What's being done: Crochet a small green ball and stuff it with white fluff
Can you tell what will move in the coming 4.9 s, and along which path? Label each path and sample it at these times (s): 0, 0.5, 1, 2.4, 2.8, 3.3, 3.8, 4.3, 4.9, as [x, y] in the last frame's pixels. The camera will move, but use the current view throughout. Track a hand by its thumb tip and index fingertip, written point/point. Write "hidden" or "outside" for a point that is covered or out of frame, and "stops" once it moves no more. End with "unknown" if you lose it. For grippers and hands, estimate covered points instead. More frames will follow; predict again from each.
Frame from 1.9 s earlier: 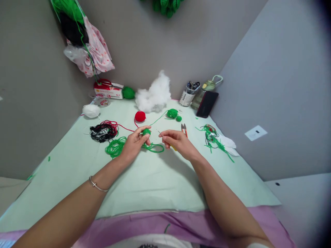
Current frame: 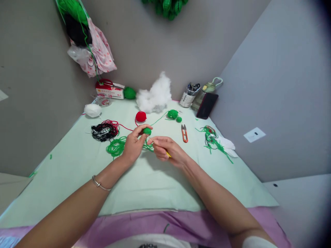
small green crocheted ball: [147, 132] [149, 132] [149, 138] hidden [148, 137] [153, 143] stops
yellow-handled crochet hook: [166, 152] [166, 137] [161, 144] [227, 165] [185, 138] [178, 130] [176, 136] [173, 134] [177, 130]
loose green working yarn: [147, 147] [155, 146] [154, 151] [169, 158] [156, 156] [158, 158] stops
left hand: [149, 133]/[150, 129] [153, 133]/[147, 130] [154, 139]/[150, 134] unknown
right hand: [150, 145]/[147, 151] [156, 135]/[157, 136] [151, 144]/[156, 151] [228, 183]/[208, 184] [187, 119]/[174, 132] [189, 118]/[177, 128] [181, 124]/[176, 129] [184, 127]/[174, 129] [187, 121]/[177, 128]

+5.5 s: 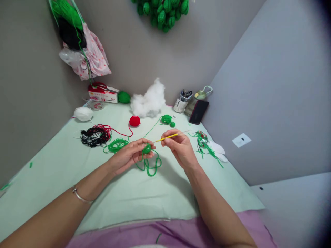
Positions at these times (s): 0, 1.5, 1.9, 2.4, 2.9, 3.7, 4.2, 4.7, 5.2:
small green crocheted ball: [146, 149] [161, 152] [159, 156] [160, 155] [158, 154] [161, 166] [158, 166] [156, 168] [155, 169]
yellow-handled crochet hook: [170, 136] [180, 154] [181, 160] [181, 165] [181, 164] [192, 165] [192, 158] [193, 153] [194, 156]
loose green working yarn: [151, 164] [144, 158] [149, 159] [149, 150] [145, 146] [149, 144] [150, 145] [150, 147] [151, 149]
left hand: [150, 144]/[153, 145] [108, 113]/[134, 118] [156, 165]/[147, 170] [163, 160]/[160, 134] [159, 158]/[159, 134] [166, 172]/[153, 129] [161, 173]/[157, 134] [157, 173]/[159, 138] [154, 174]/[161, 144]
right hand: [165, 137]/[166, 136] [164, 146]/[161, 144] [162, 152]/[162, 149] [165, 149]/[163, 148] [165, 149]/[162, 148] [171, 160]/[169, 158] [179, 156]/[173, 156] [181, 154]/[173, 159] [178, 159]/[171, 163]

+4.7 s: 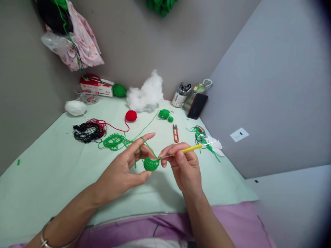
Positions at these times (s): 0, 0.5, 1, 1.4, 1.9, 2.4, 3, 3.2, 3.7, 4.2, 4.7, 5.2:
small green crocheted ball: [151, 164] [150, 165] [149, 164] [154, 163] [151, 166] [149, 164] [149, 163] [147, 165] [149, 169] [148, 170] [149, 165] [147, 166]
yellow-handled crochet hook: [190, 149] [192, 151] [192, 166] [176, 204] [195, 158] [189, 159] [193, 168] [191, 157] [182, 154] [182, 153] [182, 188] [190, 168]
loose green working yarn: [145, 142] [146, 144] [147, 144] [144, 145] [145, 143] [143, 146] [143, 148] [143, 151] [144, 149] [145, 151] [143, 150] [142, 150]
left hand: [152, 169]/[155, 133] [149, 170]/[157, 140] [150, 169]/[157, 144] [158, 166]/[153, 138] [156, 173]/[155, 136] [151, 167]/[154, 141] [150, 166]/[154, 145] [147, 166]/[154, 149] [154, 175]/[157, 150] [150, 174]/[159, 152] [155, 171]/[155, 148] [150, 167]/[152, 145]
right hand: [178, 149]/[169, 155] [175, 155]/[167, 159] [167, 164]/[159, 167] [160, 171]/[151, 170] [178, 157]/[171, 159] [175, 158]/[168, 161] [173, 161]/[167, 159] [180, 156]/[173, 158] [170, 155]/[161, 158] [170, 156]/[161, 161] [160, 170]/[151, 169] [170, 164]/[163, 162]

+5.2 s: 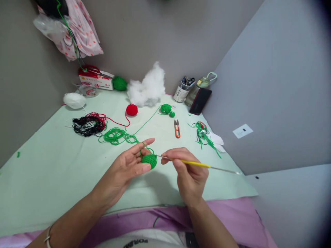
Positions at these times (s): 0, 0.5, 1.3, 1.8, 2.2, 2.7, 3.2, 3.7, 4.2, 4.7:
small green crocheted ball: [149, 161] [153, 161] [155, 166] [151, 168] [150, 168] [151, 166] [151, 163] [152, 158] [150, 161] [153, 161]
yellow-handled crochet hook: [195, 164] [174, 189] [187, 155] [184, 150] [183, 166] [181, 174] [192, 165] [170, 202] [189, 163] [168, 201]
loose green working yarn: [144, 144] [146, 146] [146, 147] [148, 150] [148, 149] [147, 149] [142, 148] [142, 146] [140, 145] [143, 147]
left hand: [152, 162]/[154, 140] [157, 162]/[157, 142] [162, 172]/[160, 144] [157, 174]/[164, 151] [157, 173]/[162, 154] [158, 170]/[160, 151] [154, 165]/[154, 146] [154, 159]/[151, 142] [151, 164]/[154, 150] [155, 161]/[154, 144]
right hand: [173, 159]/[167, 157] [162, 163]/[155, 156] [170, 156]/[162, 156] [171, 153]/[163, 158] [163, 166]/[155, 166] [162, 169]/[154, 168] [171, 163]/[163, 162] [159, 168]/[151, 168] [169, 160]/[164, 159] [157, 171]/[149, 167]

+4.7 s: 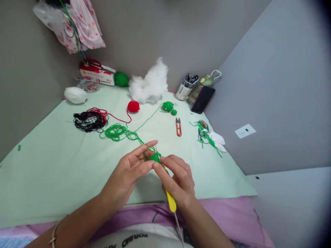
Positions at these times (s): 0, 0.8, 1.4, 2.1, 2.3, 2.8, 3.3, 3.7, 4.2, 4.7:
small green crocheted ball: [155, 158] [154, 161] [154, 160] [154, 163] [155, 163] [148, 164] [151, 163] [150, 164] [148, 161] [151, 164]
yellow-handled crochet hook: [170, 199] [183, 192] [193, 177] [186, 161] [173, 189] [186, 153] [181, 150] [182, 150] [183, 176] [185, 175]
left hand: [157, 158]/[156, 141] [155, 158]/[155, 141] [155, 158]/[158, 141] [155, 161]/[159, 143] [157, 160]/[160, 144] [149, 161]/[158, 148] [155, 168]/[159, 149] [154, 170]/[160, 153] [154, 164]/[157, 150] [153, 160]/[159, 148]
right hand: [159, 169]/[151, 164] [165, 167]/[155, 163] [172, 164]/[164, 160] [169, 158]/[161, 159] [162, 165]/[153, 160] [175, 152]/[168, 154] [169, 150]/[164, 154] [171, 152]/[163, 157] [160, 167]/[150, 166] [164, 166]/[157, 163]

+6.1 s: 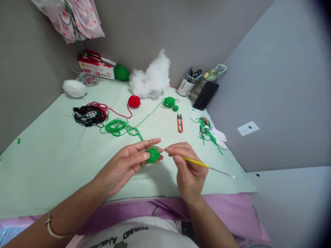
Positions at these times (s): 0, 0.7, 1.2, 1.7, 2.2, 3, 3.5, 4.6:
small green crocheted ball: [152, 155] [153, 162] [152, 161] [149, 163] [147, 164] [150, 155] [152, 159] [152, 158]
yellow-handled crochet hook: [194, 162] [186, 162] [185, 152] [177, 146] [179, 144] [168, 189] [190, 170] [184, 161]
left hand: [154, 152]/[161, 141] [158, 164]/[160, 144] [162, 167]/[160, 141] [159, 168]/[160, 144] [159, 171]/[163, 150] [153, 154]/[154, 140] [155, 156]/[158, 141] [155, 158]/[158, 140]
right hand: [173, 154]/[166, 151] [164, 158]/[157, 155] [169, 151]/[163, 152] [167, 147]/[161, 151] [169, 147]/[162, 153] [157, 166]/[145, 165] [167, 161]/[160, 157] [163, 157]/[158, 155]

